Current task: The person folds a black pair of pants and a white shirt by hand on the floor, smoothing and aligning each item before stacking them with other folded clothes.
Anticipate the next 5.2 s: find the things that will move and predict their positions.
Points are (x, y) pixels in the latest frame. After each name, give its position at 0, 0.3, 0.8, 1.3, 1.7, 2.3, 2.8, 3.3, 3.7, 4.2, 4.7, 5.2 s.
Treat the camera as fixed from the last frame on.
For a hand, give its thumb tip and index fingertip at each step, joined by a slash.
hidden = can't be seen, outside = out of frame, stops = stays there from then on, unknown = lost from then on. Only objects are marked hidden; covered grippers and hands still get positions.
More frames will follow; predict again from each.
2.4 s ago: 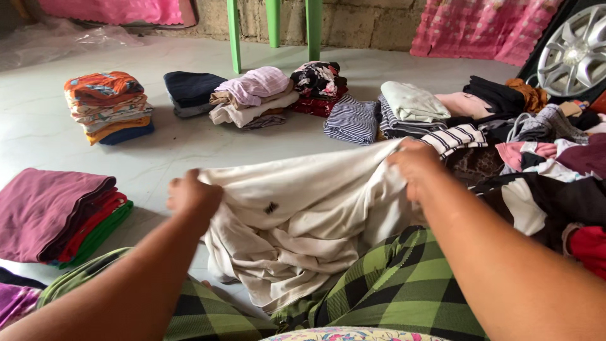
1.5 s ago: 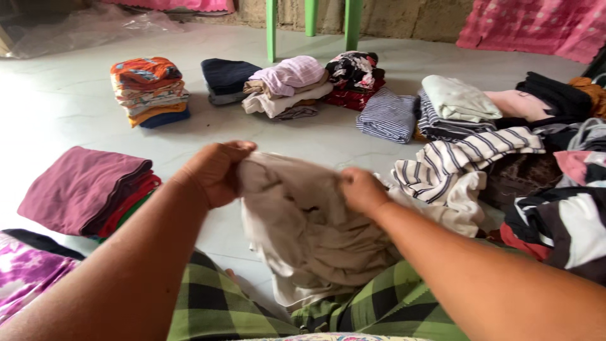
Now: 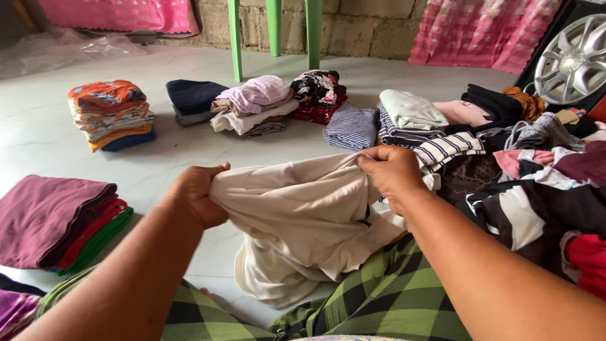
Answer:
white shirt: (301, 223) (314, 223) (303, 227) (313, 222) (311, 228) (308, 232) (312, 224) (307, 224) (308, 230) (300, 231) (306, 226) (309, 230)
left hand: (231, 163)/(248, 169) (282, 168)/(274, 163) (278, 146)/(289, 158) (267, 145)/(262, 147) (302, 186)/(298, 191) (316, 150)/(314, 160) (297, 163)/(299, 176) (264, 156)/(284, 157) (267, 170)/(282, 171) (286, 159)/(300, 167) (257, 167)/(256, 168) (303, 184)/(295, 176)
right hand: (354, 160)/(352, 157) (344, 157)/(342, 157) (318, 174)/(328, 169) (348, 145)/(337, 153) (329, 153)/(323, 152) (318, 174)/(328, 163) (344, 142)/(345, 148) (327, 167)/(338, 154) (342, 170)/(338, 164) (319, 170)/(333, 176) (358, 159)/(343, 164) (346, 155)/(336, 161)

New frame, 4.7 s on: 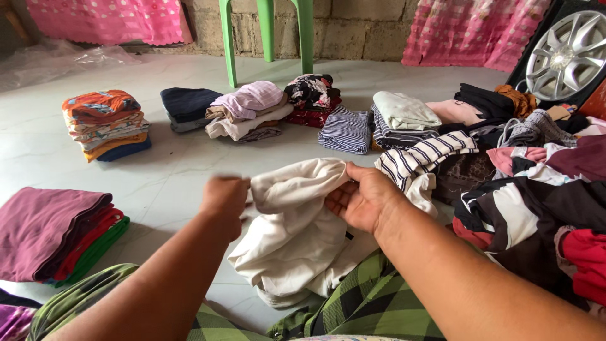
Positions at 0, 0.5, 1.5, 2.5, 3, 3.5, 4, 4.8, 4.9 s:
white shirt: (298, 232) (301, 236) (288, 232) (290, 233) (293, 213) (294, 231) (300, 237) stops
left hand: (248, 175)/(247, 176) (293, 190)/(286, 183) (277, 136)/(292, 151) (296, 166)/(294, 162) (184, 110)/(194, 108) (275, 148)/(284, 139) (285, 162)/(290, 177) (271, 178)/(290, 176) (273, 175)/(293, 174)
right hand: (347, 163)/(333, 168) (334, 160)/(325, 166) (304, 188)/(303, 182) (334, 164)/(332, 164) (349, 190)/(351, 186) (317, 159)/(315, 167) (314, 179)/(315, 169) (308, 196)/(310, 195) (310, 192)/(310, 189)

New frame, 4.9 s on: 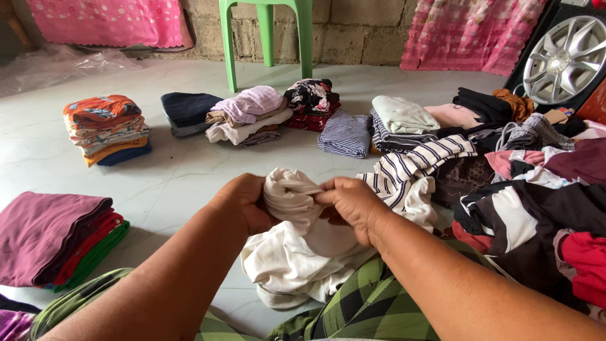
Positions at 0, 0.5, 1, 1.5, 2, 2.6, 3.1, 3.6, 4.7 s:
white shirt: (298, 244) (304, 237) (306, 237) (305, 241) (304, 235) (304, 238) (308, 237) (303, 230) (302, 239)
left hand: (276, 179)/(295, 178) (262, 162)/(269, 168) (295, 164)/(301, 175) (271, 157)/(291, 166) (263, 164)/(276, 170) (301, 176)/(300, 182) (279, 149)/(275, 166) (264, 139)/(274, 150) (270, 149)/(285, 166)
right hand: (312, 196)/(312, 193) (338, 155)/(328, 162) (325, 157)/(326, 166) (304, 182)/(315, 180) (333, 164)/(334, 161) (324, 174)/(325, 165) (298, 182)/(308, 170) (315, 220)/(314, 198) (308, 187)/(309, 189)

